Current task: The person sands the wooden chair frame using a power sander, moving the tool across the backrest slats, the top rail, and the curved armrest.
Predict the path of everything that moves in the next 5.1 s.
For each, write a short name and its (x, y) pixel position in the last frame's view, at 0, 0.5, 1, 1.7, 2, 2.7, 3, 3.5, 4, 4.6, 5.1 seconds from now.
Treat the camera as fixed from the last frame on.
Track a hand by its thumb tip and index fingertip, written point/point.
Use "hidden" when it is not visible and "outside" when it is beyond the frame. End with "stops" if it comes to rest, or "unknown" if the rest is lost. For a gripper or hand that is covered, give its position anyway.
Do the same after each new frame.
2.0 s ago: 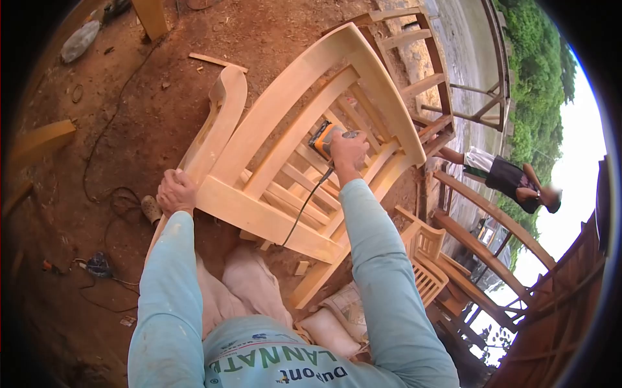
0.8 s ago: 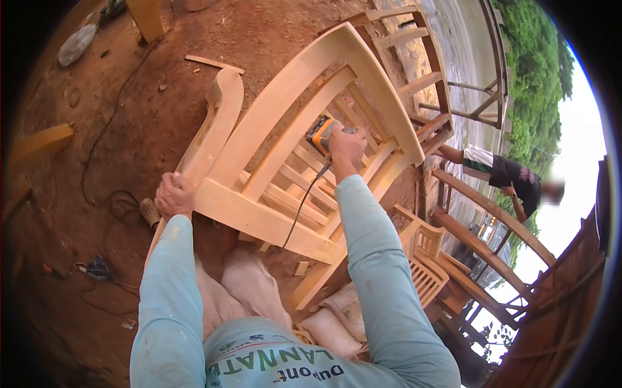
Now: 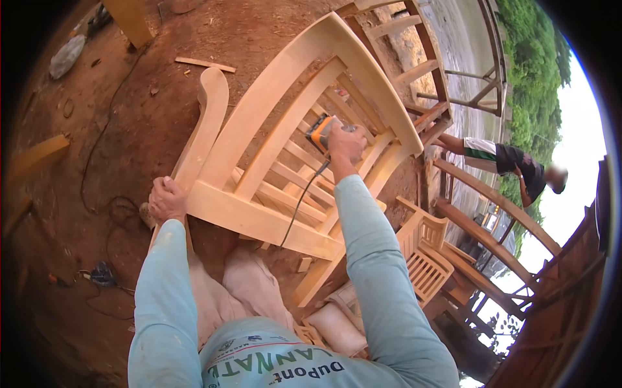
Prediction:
orange and grey power sander: (327, 134) (345, 149) (358, 157) (361, 161) (361, 163) (357, 162) (344, 154) (330, 144) (356, 160) (365, 149) (347, 134)
pale wooden armchair with slatted back: (294, 165) (297, 166) (300, 170) (309, 163) (307, 158) (310, 160) (303, 157) (298, 157) (303, 157) (307, 159) (302, 154)
left hand: (168, 177)/(166, 182) (168, 177)/(164, 181) (167, 177)/(164, 181) (167, 177)/(162, 179) (164, 176)/(159, 179) (167, 179)/(164, 185) (169, 180)/(166, 187) (166, 178)/(166, 186) (162, 158)/(159, 161) (173, 155)/(170, 160) (174, 157)/(172, 161)
right hand: (337, 123)/(356, 129) (355, 142)/(369, 143) (366, 151)/(379, 152) (368, 157)/(379, 158) (366, 161)/(377, 161) (366, 159)/(377, 160) (350, 152)/(363, 150) (333, 136)/(347, 131) (361, 158)/(376, 156) (373, 146)/(385, 145) (353, 128)/(369, 129)

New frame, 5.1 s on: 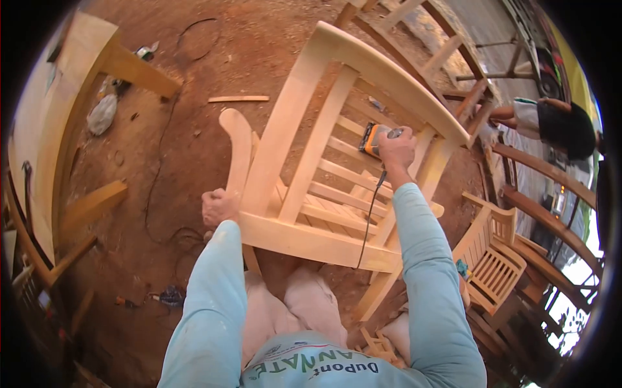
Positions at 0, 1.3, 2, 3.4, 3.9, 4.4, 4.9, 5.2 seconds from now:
orange and grey power sander: (379, 141) (349, 126) (349, 125) (369, 136) (361, 129) (399, 151) (388, 144) (368, 133)
right hand: (383, 133)/(401, 130) (353, 113)/(378, 112) (354, 111)/(378, 110) (375, 127)/(396, 126) (367, 121)/(389, 119) (407, 143)/(424, 143) (395, 137)/(411, 134) (374, 126)/(391, 122)

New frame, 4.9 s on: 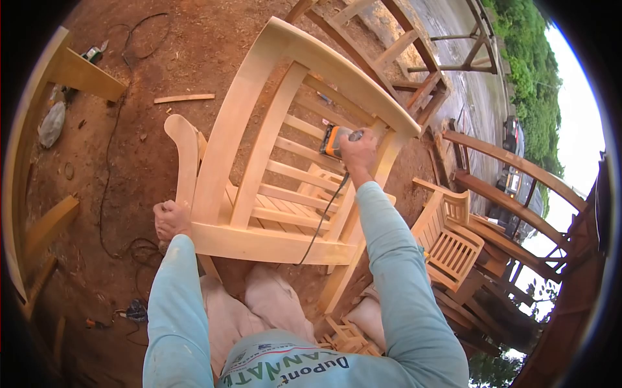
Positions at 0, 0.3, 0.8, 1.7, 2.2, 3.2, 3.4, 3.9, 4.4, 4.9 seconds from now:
orange and grey power sander: (337, 142) (317, 132) (324, 130) (350, 145) (319, 129) (363, 146) (364, 146) (365, 147) (365, 145) (357, 149)
left hand: (166, 204)/(165, 205) (165, 204)/(165, 205) (164, 203)/(162, 204) (165, 203)/(164, 206) (168, 204)/(159, 199) outside/(362, 362) outside/(359, 372) outside/(339, 361) (223, 296)/(239, 256) (175, 158)/(176, 170)
right hand: (345, 135)/(362, 130) (323, 126)/(341, 120) (328, 124)/(344, 118) (358, 140)/(372, 137) (321, 123)/(338, 116) (362, 143)/(374, 137) (363, 145)/(375, 138) (366, 144)/(377, 140) (366, 143)/(380, 138) (358, 146)/(377, 145)

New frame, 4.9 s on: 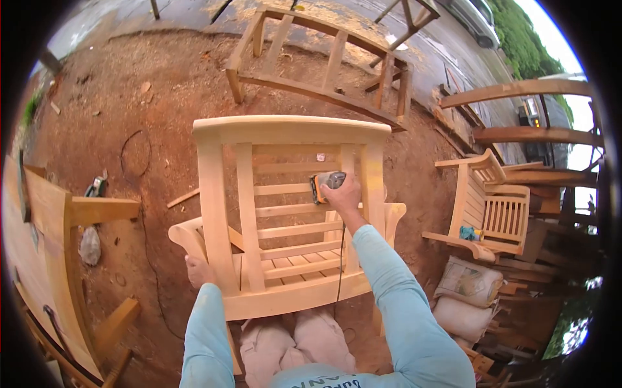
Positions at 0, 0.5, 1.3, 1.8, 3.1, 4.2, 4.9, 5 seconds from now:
orange and grey power sander: (327, 186) (326, 173) (288, 168) (262, 168) (265, 170) (269, 170) (274, 168) (285, 167)
right hand: (326, 184)/(345, 172) (326, 169)/(343, 162) (289, 164)/(312, 155) (257, 165)/(282, 151) (263, 166)/(287, 149) (268, 168)/(290, 151) (272, 167)/(293, 150) (286, 166)/(307, 150)

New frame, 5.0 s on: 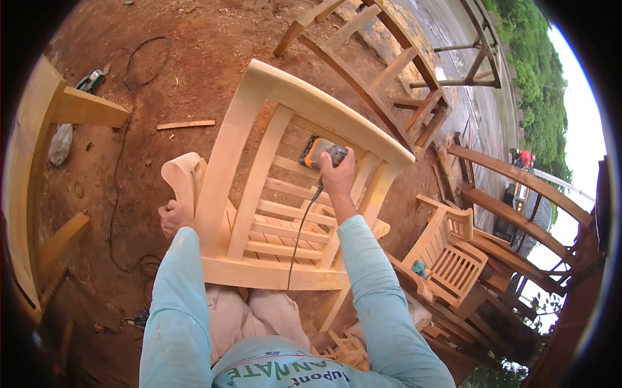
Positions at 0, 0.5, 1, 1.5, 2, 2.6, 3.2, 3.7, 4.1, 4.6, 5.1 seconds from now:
orange and grey power sander: (320, 153) (347, 166) (350, 168) (346, 166) (312, 150) (353, 168) (355, 164) stops
right hand: (324, 154)/(347, 147) (352, 166)/(369, 161) (356, 168)/(371, 163) (352, 166)/(368, 161) (310, 149)/(334, 140) (358, 169)/(374, 165) (358, 165)/(376, 159) stops

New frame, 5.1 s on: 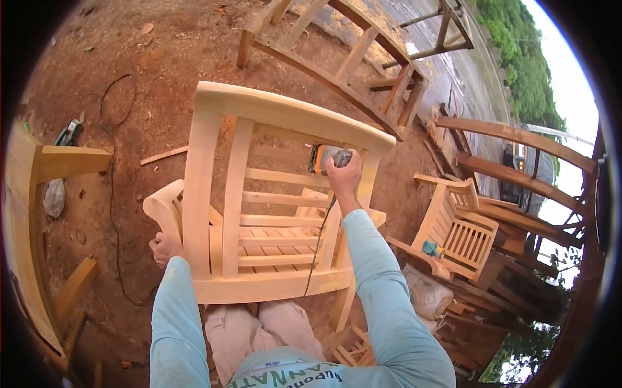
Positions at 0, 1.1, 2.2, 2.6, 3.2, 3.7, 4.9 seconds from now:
orange and grey power sander: (328, 160) (328, 156) (308, 152) (306, 152) (301, 150) (294, 153) (278, 151)
right hand: (331, 158)/(350, 150) (329, 156)/(351, 146) (310, 152)/(334, 141) (307, 153)/(331, 141) (303, 151)/(327, 139) (295, 153)/(318, 140) (279, 152)/(303, 137)

